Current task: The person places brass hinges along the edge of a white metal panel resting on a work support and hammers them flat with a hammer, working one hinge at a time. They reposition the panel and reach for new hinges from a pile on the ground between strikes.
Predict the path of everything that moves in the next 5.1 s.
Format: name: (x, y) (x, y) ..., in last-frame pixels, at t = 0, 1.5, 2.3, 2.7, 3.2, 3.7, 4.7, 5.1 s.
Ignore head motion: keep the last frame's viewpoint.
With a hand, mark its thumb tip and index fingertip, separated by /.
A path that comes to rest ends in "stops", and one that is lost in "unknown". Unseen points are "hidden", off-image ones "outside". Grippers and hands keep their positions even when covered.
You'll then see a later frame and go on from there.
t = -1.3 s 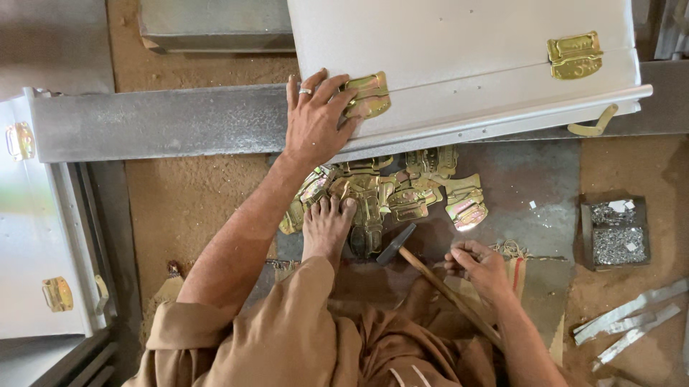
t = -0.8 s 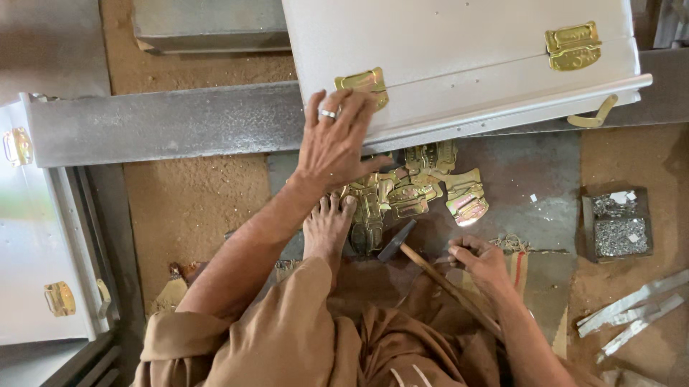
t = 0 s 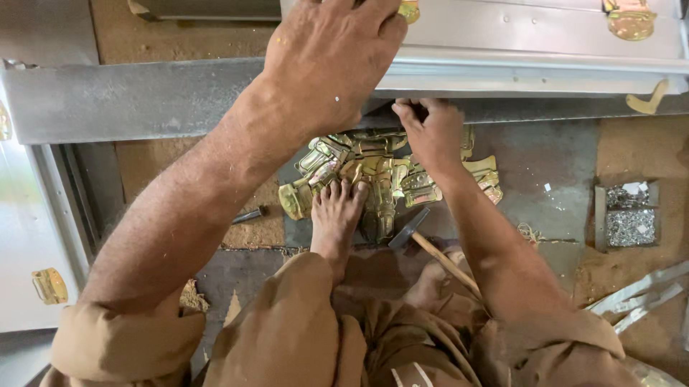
white metal panel with brass hinges: (506, 32) (465, 58) (465, 54) (458, 44) (461, 18) outside (468, 21) (473, 44)
hammer with wooden handle: (441, 259) (454, 141) (453, 123) (469, 129) (450, 128) (431, 137) (452, 262) (455, 262)
left hand: (356, 71)/(389, 25) (369, 105)/(371, 96) (370, 106)/(375, 95) (364, 103)/(376, 94) (369, 99)/(376, 90) (369, 100)/(381, 87) (355, 108)/(344, 78) (354, 110)/(339, 91)
right hand: (399, 106)/(404, 101) (460, 186)/(474, 191) (453, 160)/(466, 161) (482, 157)/(463, 180) (468, 150)/(470, 164) (446, 162)/(461, 172) (477, 261)/(476, 262) (478, 251)/(473, 244)

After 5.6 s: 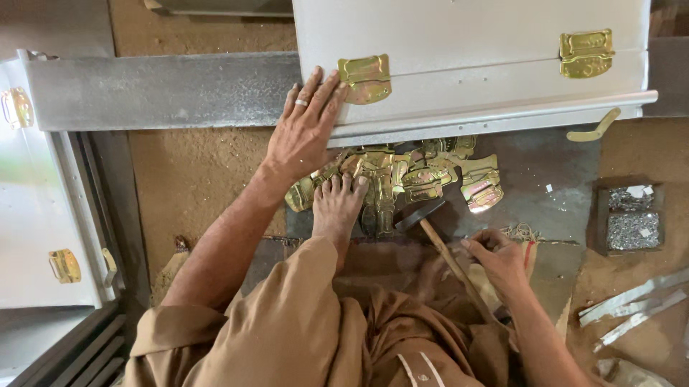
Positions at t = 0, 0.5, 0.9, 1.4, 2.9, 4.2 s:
white metal panel with brass hinges: (472, 54) (496, 38) (492, 46) (496, 69) (482, 23) outside
hammer with wooden handle: (450, 260) (450, 260) (450, 260) (449, 248) (431, 141) (420, 146)
left hand: (336, 149)/(343, 84) (361, 71)/(379, 14) (352, 114)/(372, 63) (364, 143)/(366, 88) (387, 136)/(373, 72) (381, 134)/(367, 77)
right hand: (466, 241)/(468, 239) (389, 104)/(389, 97) (426, 163)/(434, 156) (463, 269)/(473, 266) (449, 145)/(451, 161) (429, 161)/(434, 167)

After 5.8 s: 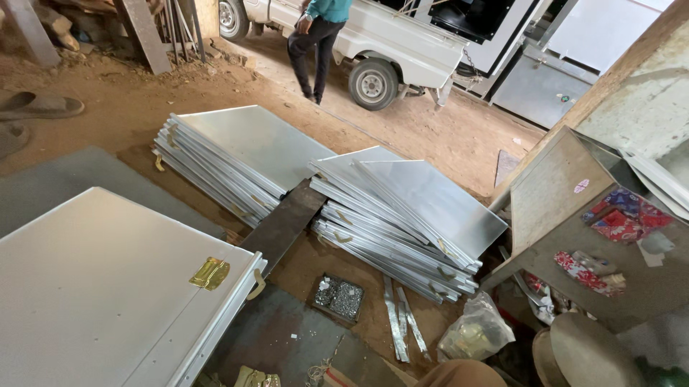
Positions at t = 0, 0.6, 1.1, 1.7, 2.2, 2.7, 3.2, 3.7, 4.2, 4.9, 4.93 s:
white metal panel with brass hinges: hidden hidden (26, 348) (22, 351) (6, 361) (80, 370) (129, 383) outside outside outside outside

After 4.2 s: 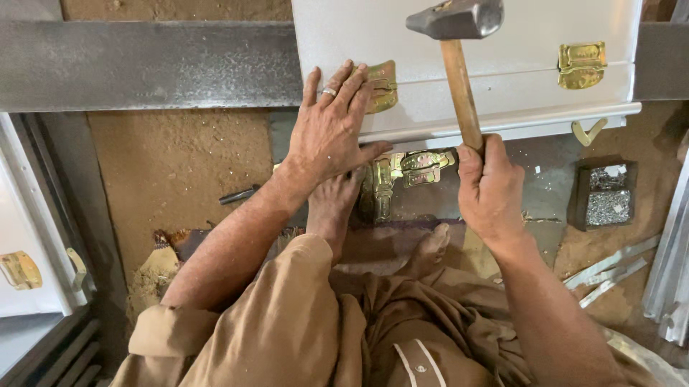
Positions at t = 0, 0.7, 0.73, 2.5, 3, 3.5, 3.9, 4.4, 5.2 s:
white metal panel with brass hinges: (465, 56) (466, 39) (467, 41) outside outside (405, 1) (540, 2) outside (490, 40)
hammer with wooden handle: (463, 102) (454, 119) (460, 115) (502, 129) (463, 179) (428, 224) (428, 224) (428, 224) (458, 222)
right hand: (458, 146)/(468, 151) (465, 147)/(449, 169) (472, 145)/(449, 174) (463, 156)/(462, 160) unknown

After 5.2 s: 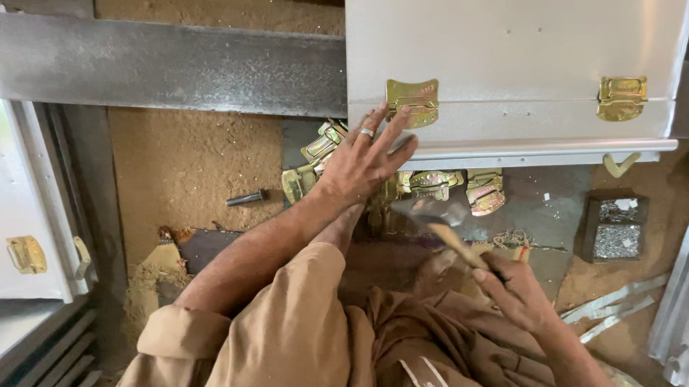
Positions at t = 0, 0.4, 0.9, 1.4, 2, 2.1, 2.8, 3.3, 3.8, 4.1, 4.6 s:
white metal panel with brass hinges: (515, 67) (518, 63) (522, 51) (520, 46) (522, 25) (518, 26) outside outside outside outside (518, 10)
hammer with wooden handle: (468, 253) (445, 131) (451, 123) (487, 114) (438, 129) (449, 124) (471, 114) (454, 119) (444, 122) (441, 116) (457, 231)
left hand: (393, 166)/(412, 139) (397, 155)/(413, 137) (402, 151)/(415, 134) (399, 154)/(413, 134) (397, 152)/(411, 133) (397, 153)/(412, 133) (397, 149)/(411, 130) (397, 149)/(412, 129) (378, 156)/(407, 130) (392, 147)/(413, 119) (396, 176)/(399, 140)
right hand: (475, 267)/(482, 273) (456, 162)/(472, 171) (462, 162)/(479, 171) (478, 158)/(489, 165) (453, 163)/(473, 171) (461, 161)/(480, 168) (474, 136)/(466, 158) (455, 154)/(467, 163) (439, 150)/(453, 155) (439, 148)/(451, 155) (464, 251)/(477, 258)

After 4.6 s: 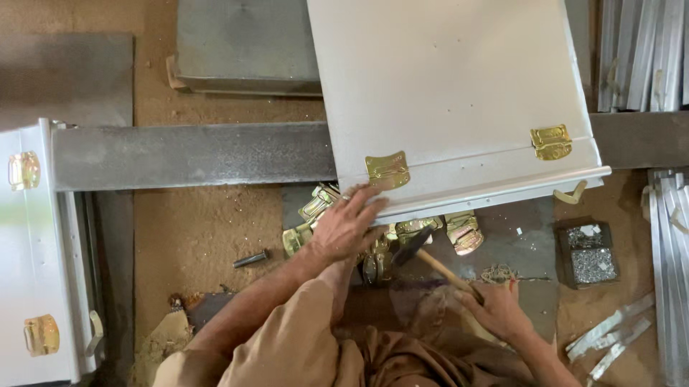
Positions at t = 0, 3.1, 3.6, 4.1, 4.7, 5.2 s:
white metal panel with brass hinges: (452, 97) outside outside outside hidden hidden
left hand: (383, 227)/(381, 197) (52, 309)/(8, 324) (56, 298)/(12, 311) (63, 307)/(11, 326) (369, 244)/(350, 211) (382, 187)/(391, 146)

